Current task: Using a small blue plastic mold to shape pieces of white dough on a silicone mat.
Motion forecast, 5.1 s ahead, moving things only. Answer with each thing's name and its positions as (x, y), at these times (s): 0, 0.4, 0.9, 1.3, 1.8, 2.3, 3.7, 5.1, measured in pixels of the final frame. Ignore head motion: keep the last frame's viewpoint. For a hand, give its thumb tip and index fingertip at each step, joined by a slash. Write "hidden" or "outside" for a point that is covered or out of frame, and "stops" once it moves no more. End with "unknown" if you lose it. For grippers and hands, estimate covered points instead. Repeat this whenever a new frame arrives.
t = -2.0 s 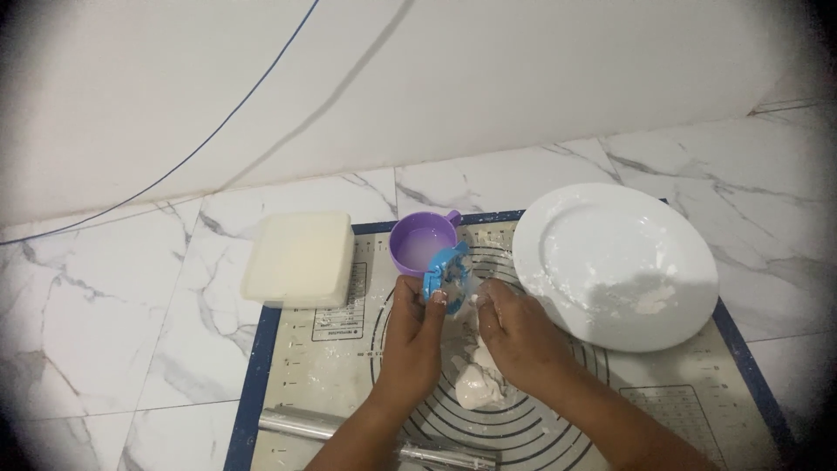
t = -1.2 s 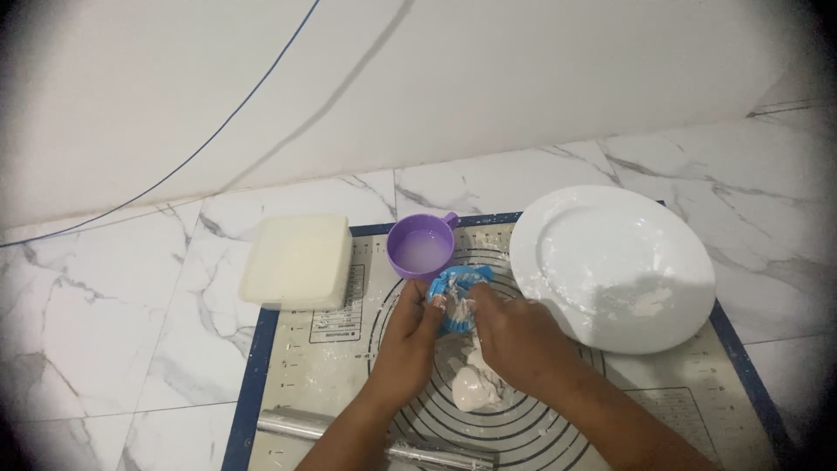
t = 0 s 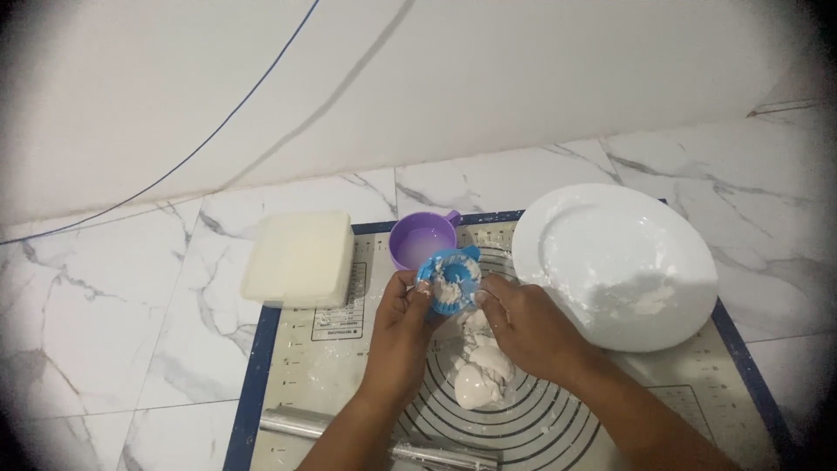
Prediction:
small blue plastic mold: (449, 280) (451, 279) (458, 274) (442, 279) (456, 294) (453, 298) stops
clear plastic spoon: (484, 296) (471, 304) (489, 313) (486, 319) (517, 291) (517, 303) (523, 291) (519, 301)
small piece of white dough: (446, 290) (454, 292) (465, 288) (462, 310) hidden hidden hidden hidden
left hand: (424, 287)/(436, 281) (431, 288)/(441, 285) (443, 298)/(457, 279) (416, 285)/(428, 288) (426, 284)/(447, 292) (423, 289)/(438, 298) (427, 296)/(440, 308) (421, 292)/(434, 303)
right hand: (486, 301)/(480, 305) (480, 315)/(468, 317) (477, 304)/(465, 310) (477, 324)/(467, 342) (497, 310)/(475, 285) (483, 318)/(467, 306) (498, 302)/(482, 292) (484, 310)/(473, 302)

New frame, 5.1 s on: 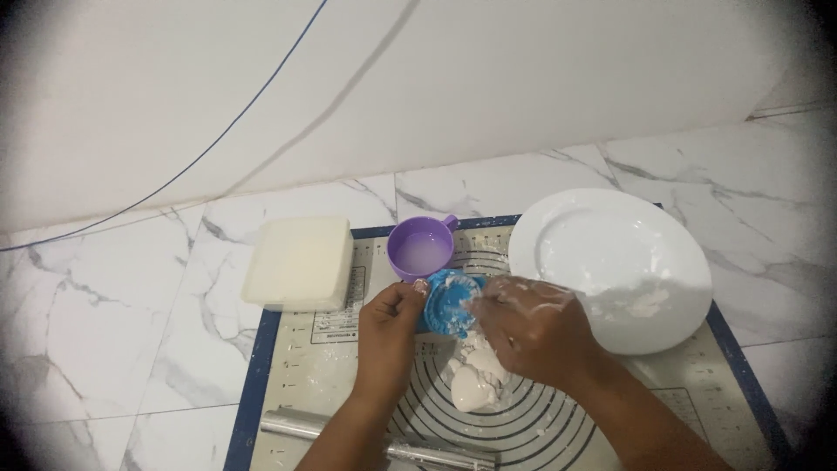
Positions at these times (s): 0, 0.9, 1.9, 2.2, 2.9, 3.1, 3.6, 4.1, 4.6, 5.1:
clear plastic spoon: (517, 300) (515, 295) (524, 289) (524, 293) (521, 293) (521, 294) (519, 293) (518, 296) (514, 293) (486, 295)
right hand: (482, 309)/(471, 301) (490, 304)/(475, 288) (501, 296)/(490, 279) (500, 302)/(485, 283) (498, 300)/(483, 285) (496, 299)/(483, 284) (492, 304)/(479, 291) (491, 297)/(478, 286) (493, 297)/(478, 280) (484, 303)/(483, 290)

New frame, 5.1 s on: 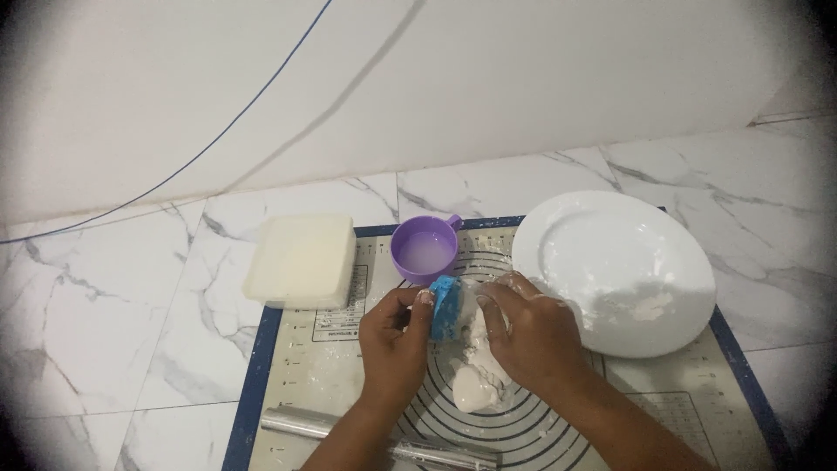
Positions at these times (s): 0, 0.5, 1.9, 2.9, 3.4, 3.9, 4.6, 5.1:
small blue plastic mold: (445, 307) (447, 306) (424, 286) (447, 302) (448, 309) (456, 323) (448, 309) (448, 309)
clear plastic spoon: (489, 296) (484, 312) hidden (501, 290) (499, 298) (500, 305) (495, 309) (494, 309)
left hand: (429, 299)/(437, 306) (432, 302)/(440, 298) (385, 280)/(404, 281) (414, 281)/(431, 289) (425, 291)/(435, 289) (433, 296)/(443, 303) (427, 294)/(434, 289) (430, 297)/(433, 290)
right hand: (488, 303)/(486, 290) (488, 319)/(479, 310) (496, 340)/(509, 342) (496, 294)/(495, 274) (487, 306)/(494, 300) (482, 310)/(481, 302) stops

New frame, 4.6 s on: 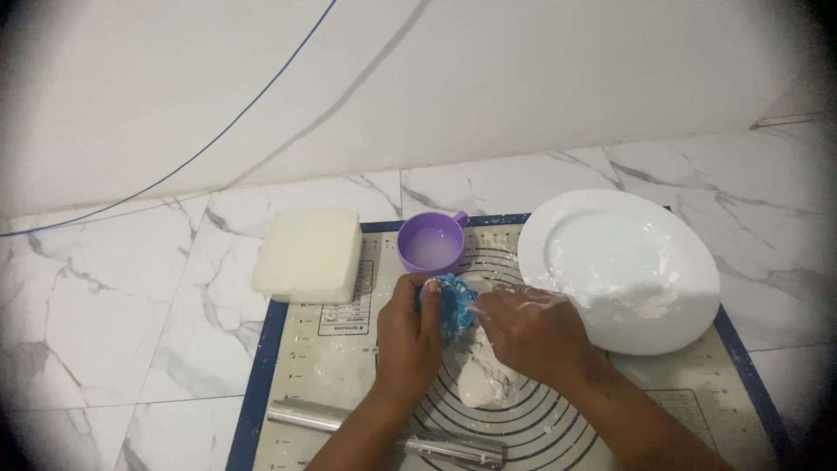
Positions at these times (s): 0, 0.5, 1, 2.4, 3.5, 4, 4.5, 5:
small blue plastic mold: (452, 305) (453, 305) (452, 304) (441, 298) (437, 298) (438, 297) (437, 297) (432, 290)
clear plastic spoon: (500, 306) (498, 306) (498, 308) (489, 300) (485, 304) stops
left hand: (432, 290)/(439, 285) (435, 293)/(438, 286) (433, 291)/(437, 289) (422, 291)/(428, 285) (412, 292)/(423, 285) (415, 290)/(422, 283) (413, 292)/(423, 284) (403, 286)/(414, 278)

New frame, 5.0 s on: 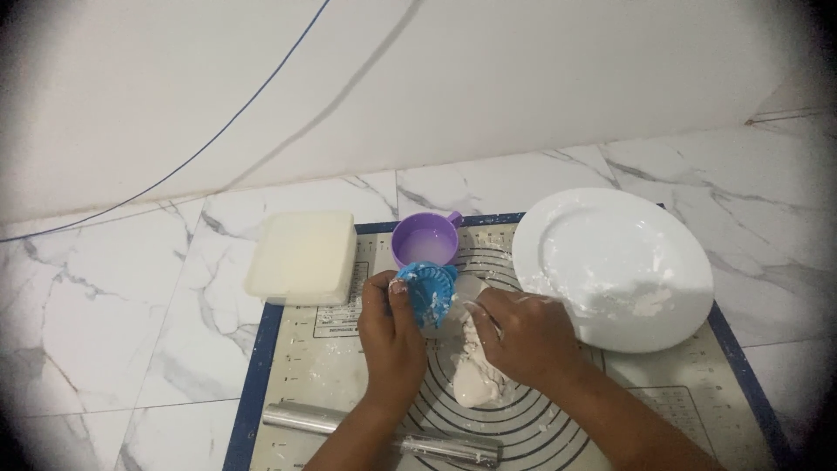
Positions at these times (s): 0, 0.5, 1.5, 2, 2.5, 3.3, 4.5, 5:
small blue plastic mold: (428, 292) (432, 302) (437, 300) (433, 297) (446, 299) (452, 309) (458, 308) (454, 301)
clear plastic spoon: (477, 305) (490, 314) (485, 319) (478, 316) (485, 325) (489, 310) stops
left hand: (399, 288)/(410, 280) (403, 291)/(416, 286) (407, 291)/(421, 286) (409, 291)/(421, 285) (421, 299)/(428, 285) (428, 294)/(443, 297) (437, 303)/(444, 298) (441, 306)/(442, 295)
right hand: (481, 307)/(487, 312) (465, 317)/(476, 321) (464, 319)/(476, 329) (470, 321)/(483, 326) (465, 328)/(473, 329) (475, 315)/(485, 313) (486, 314)/(499, 314) (490, 313)/(498, 311)

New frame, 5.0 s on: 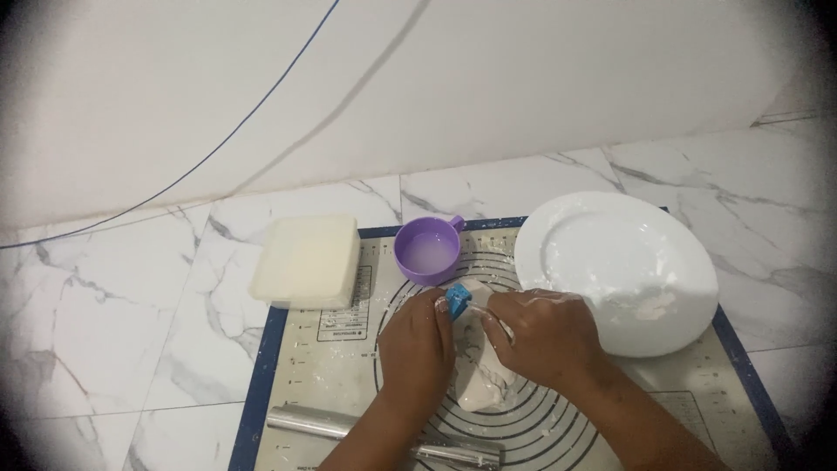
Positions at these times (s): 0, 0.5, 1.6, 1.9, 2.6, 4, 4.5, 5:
small blue plastic mold: (456, 301) (464, 301) (435, 305) (432, 291) (434, 297) (445, 311) stops
clear plastic spoon: (494, 309) (494, 303) (482, 307) (479, 324) (488, 298) (501, 302) stops
left hand: (443, 306)/(445, 295) (450, 304)/(451, 293) (438, 298)/(425, 278) (424, 289)/(423, 290) (435, 297)/(444, 298) (446, 320)/(456, 293) stops
right hand: (493, 313)/(500, 311) (488, 305)/(495, 304) (472, 316)/(487, 294) (454, 337)/(470, 303) (478, 311)/(484, 278) (488, 311)/(476, 280) (487, 311)/(481, 279) (484, 313)/(470, 282)

